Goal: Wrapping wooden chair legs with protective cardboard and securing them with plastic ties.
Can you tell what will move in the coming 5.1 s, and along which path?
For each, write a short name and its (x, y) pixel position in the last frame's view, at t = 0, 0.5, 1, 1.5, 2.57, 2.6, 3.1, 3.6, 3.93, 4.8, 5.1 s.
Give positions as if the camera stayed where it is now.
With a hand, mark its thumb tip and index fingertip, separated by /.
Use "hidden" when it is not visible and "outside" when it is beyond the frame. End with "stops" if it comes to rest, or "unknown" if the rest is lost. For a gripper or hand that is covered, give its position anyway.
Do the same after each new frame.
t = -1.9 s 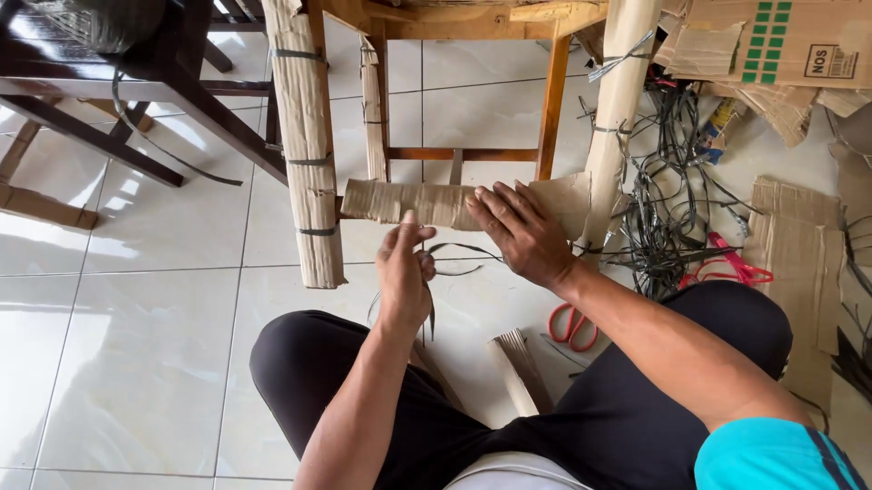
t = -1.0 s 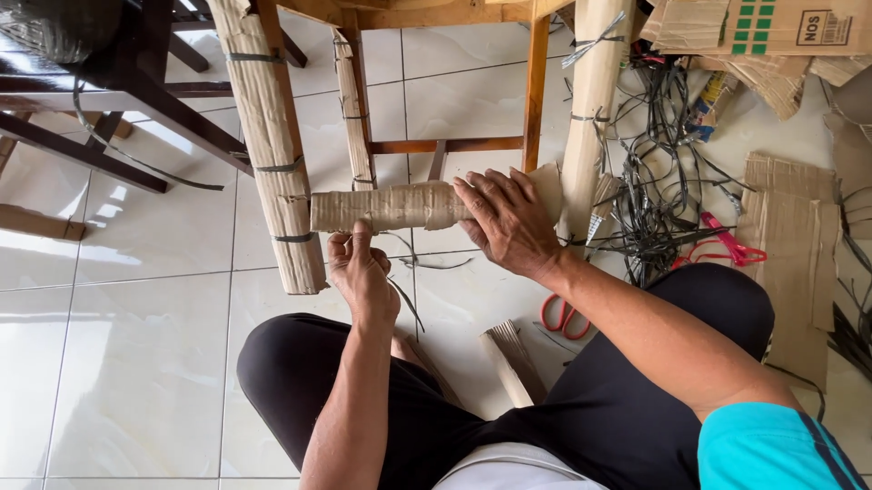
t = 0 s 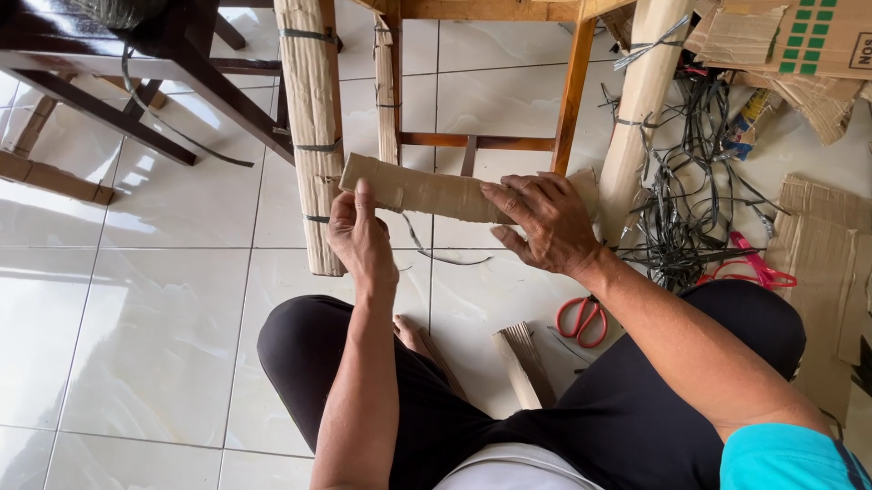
corrugated cardboard strip: (463, 197) (462, 198) (475, 201) (478, 202) (480, 200) (481, 198) (476, 190) (465, 201) (460, 201) (463, 198) (467, 198)
black plastic tie: (403, 222) (404, 225) (387, 188) (422, 169) (396, 185) (389, 199) (469, 242) (509, 290) (540, 244) (562, 223) (572, 210)
left hand: (364, 187)/(373, 206) (365, 218)/(359, 234) (487, 216)/(467, 188) (461, 216)/(463, 192) (393, 126)/(404, 124) (377, 121)/(395, 128) (487, 223)/(490, 212) (572, 237)/(582, 184) (553, 210)/(555, 201) (576, 180)/(569, 182) (586, 180)/(582, 182)
right hand: (492, 229)/(483, 187) (499, 212)/(498, 174) (499, 213)/(509, 186) (505, 210)/(518, 194) (497, 227)/(511, 161) (496, 228)/(512, 161) (497, 244)/(473, 261) (518, 305)/(507, 310) (539, 255)/(527, 253) (565, 230)/(561, 238) (572, 216)/(556, 230)

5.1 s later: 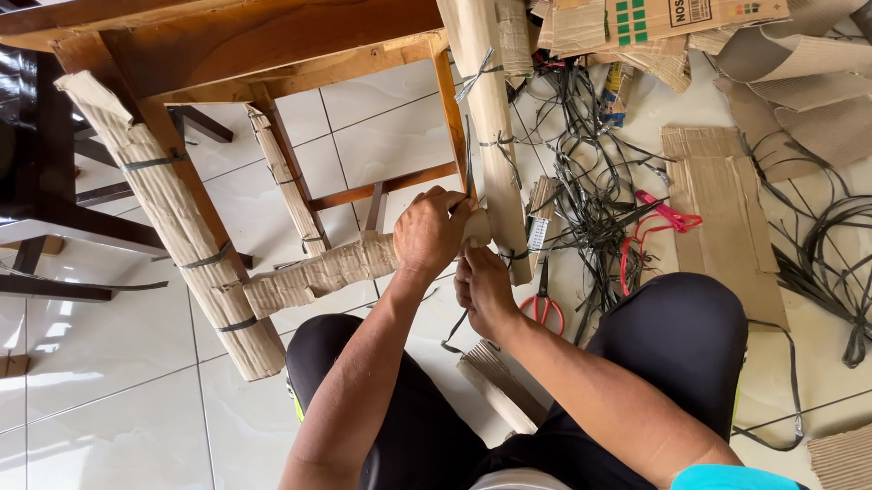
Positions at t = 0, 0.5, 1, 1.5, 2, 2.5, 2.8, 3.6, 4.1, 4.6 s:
black plastic tie: (467, 234) (473, 230) (483, 215) (491, 225) (480, 199) (477, 207) (478, 210) (472, 208) (469, 215) (470, 217)
left hand: (468, 205)/(468, 206) (474, 216)/(476, 210) (475, 223)/(481, 220) (479, 231)/(485, 229) (475, 213)/(477, 221) (474, 220)/(473, 210) (464, 224)/(473, 212) (460, 216)/(469, 203) (451, 207)/(461, 200) (454, 186)/(456, 182)
right hand: (471, 239)/(460, 257) (471, 238)/(459, 247) (485, 236)/(483, 249) (501, 184)/(505, 201) (493, 206)/(487, 203) (476, 234)/(476, 228) (471, 233)/(469, 208) (470, 218)/(467, 215) (493, 247)/(494, 248) (488, 269)/(488, 268)

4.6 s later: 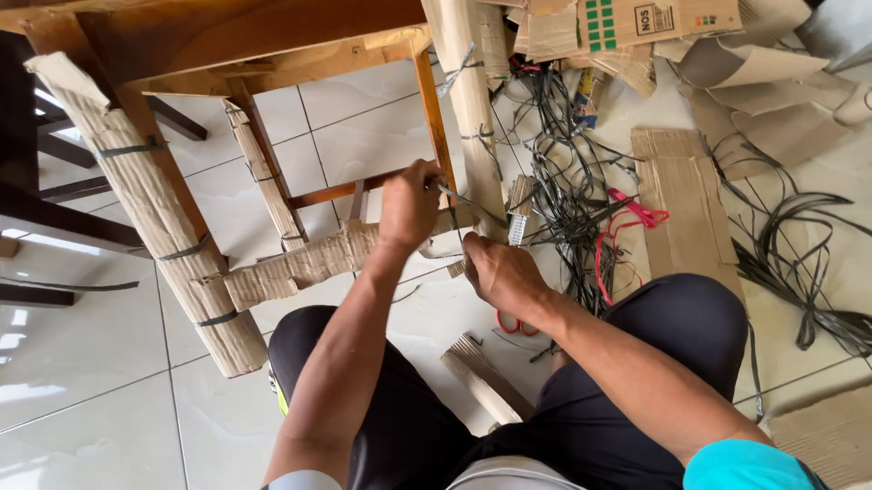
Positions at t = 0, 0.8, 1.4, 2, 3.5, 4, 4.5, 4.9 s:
black plastic tie: (454, 211) (464, 199) (467, 205) (456, 205) (458, 213) (453, 215) (458, 224) (468, 266)
left hand: (438, 182)/(440, 177) (457, 193)/(467, 192) (458, 215)/(461, 211) (457, 206)/(452, 181) (452, 217)/(445, 227) (435, 206)/(430, 213) (437, 207)/(439, 202) (448, 238)/(458, 240)
right hand: (472, 262)/(472, 261) (464, 228)/(460, 235) (481, 207)/(476, 208) (463, 210)/(464, 200) (465, 210)/(459, 214) (480, 227)/(476, 231) (481, 259)/(480, 256) (471, 301)/(466, 318)

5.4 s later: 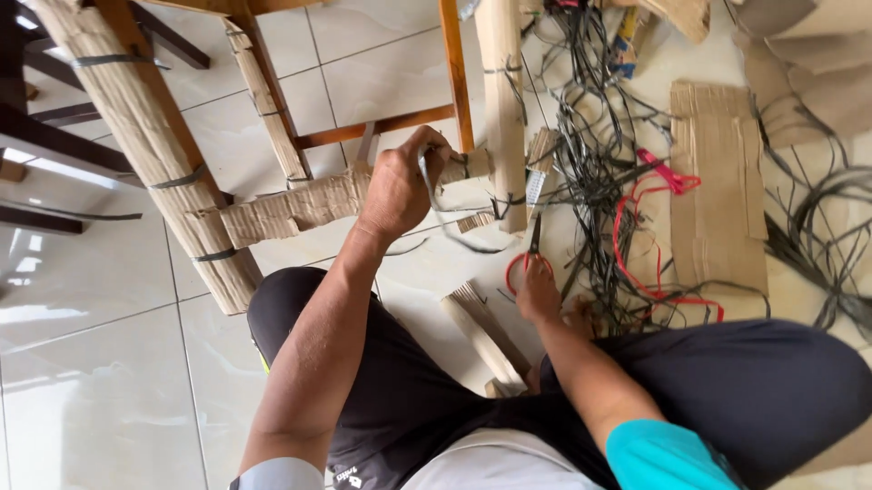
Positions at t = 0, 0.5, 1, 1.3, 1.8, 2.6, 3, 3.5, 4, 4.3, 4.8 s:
black plastic tie: (432, 197) (427, 185) (421, 189) (422, 194) (425, 193) (415, 206) (361, 219) (365, 275) (374, 219) (394, 220) (400, 207)
red-handled scissors: (533, 253) (532, 244) (554, 228) (473, 238) (463, 221) (473, 222) (473, 284) stops
left hand: (443, 152)/(452, 150) (439, 153)/(442, 150) (433, 154)/(436, 158) (434, 162)/(438, 162) (438, 161)/(438, 166) (425, 162)/(432, 167) (364, 167)/(363, 171) (360, 233)/(358, 245) (368, 212)/(352, 159) (367, 208)/(371, 184) (364, 193)/(371, 185)
right hand: (523, 285)/(535, 258) (526, 260)/(527, 247) (564, 247)/(527, 216) (487, 252)/(452, 239) (466, 232)/(444, 223) (475, 224)/(451, 239) (474, 293)/(478, 287) (410, 236)/(389, 254) (383, 238)/(369, 261) (398, 236)/(383, 249) (399, 209)/(383, 220)

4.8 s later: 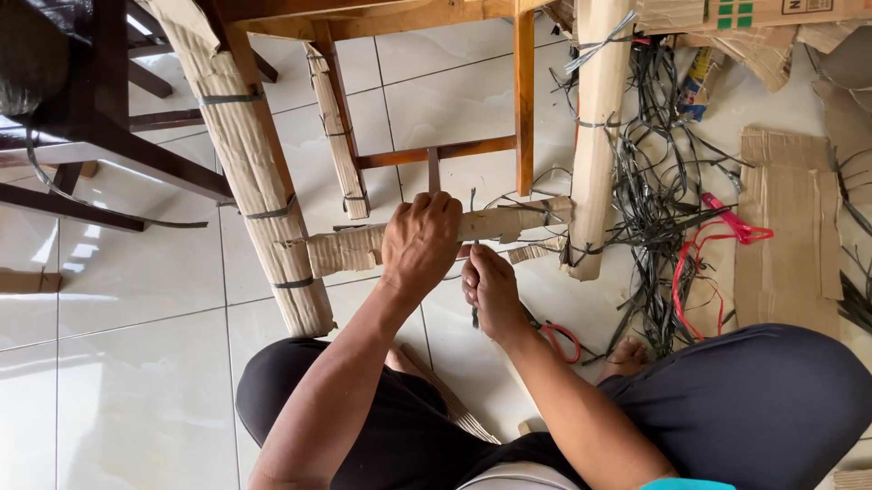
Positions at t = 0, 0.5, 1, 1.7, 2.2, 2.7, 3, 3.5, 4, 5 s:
black plastic tie: (476, 245) (470, 246) (465, 242) (469, 244) (484, 243) (483, 244) (484, 243) (483, 247) (496, 220) (487, 194)
left hand: (441, 229)/(449, 221) (462, 252)/(457, 220) (459, 205)/(451, 188) (460, 205)/(466, 203) (472, 202)/(476, 200) (477, 207)/(478, 207) (486, 212)/(490, 210) (485, 214)/(492, 208) (489, 220)/(493, 218) (475, 201)/(476, 170)
right hand: (474, 247)/(457, 256) (474, 244)/(457, 241) (470, 244)/(465, 258) (471, 243)/(465, 253) (491, 236)/(483, 249) (493, 237)/(488, 244) (492, 235)/(487, 243) (492, 251)/(478, 257) (491, 239)/(494, 249) (497, 186)/(504, 197)

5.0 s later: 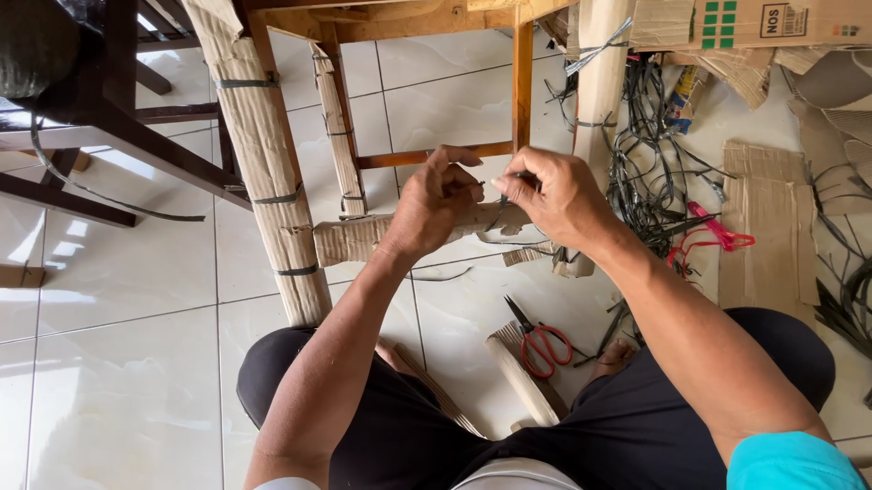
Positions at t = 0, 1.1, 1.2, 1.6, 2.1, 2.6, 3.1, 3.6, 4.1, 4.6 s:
black plastic tie: (490, 186) (499, 188) (500, 188) (499, 207) (507, 198) (509, 201) (505, 195) (501, 200) (491, 211) (489, 219)
left hand: (478, 195)/(480, 165) (489, 230)/(490, 208) (490, 233)/(488, 210) (483, 216)/(487, 204) (499, 216)/(502, 216) (498, 214)/(507, 215) (504, 206)/(502, 225) (499, 203)/(501, 219) (489, 213)/(496, 197) (484, 203)/(491, 204)
right hand: (501, 177)/(507, 189) (501, 184)/(505, 194) (500, 184)/(506, 194) (497, 217)/(506, 230) (509, 199)/(511, 212) (524, 194)/(519, 180) (517, 196)/(517, 193) (509, 208)/(513, 210) (484, 233)/(493, 225) (509, 212)/(493, 196)

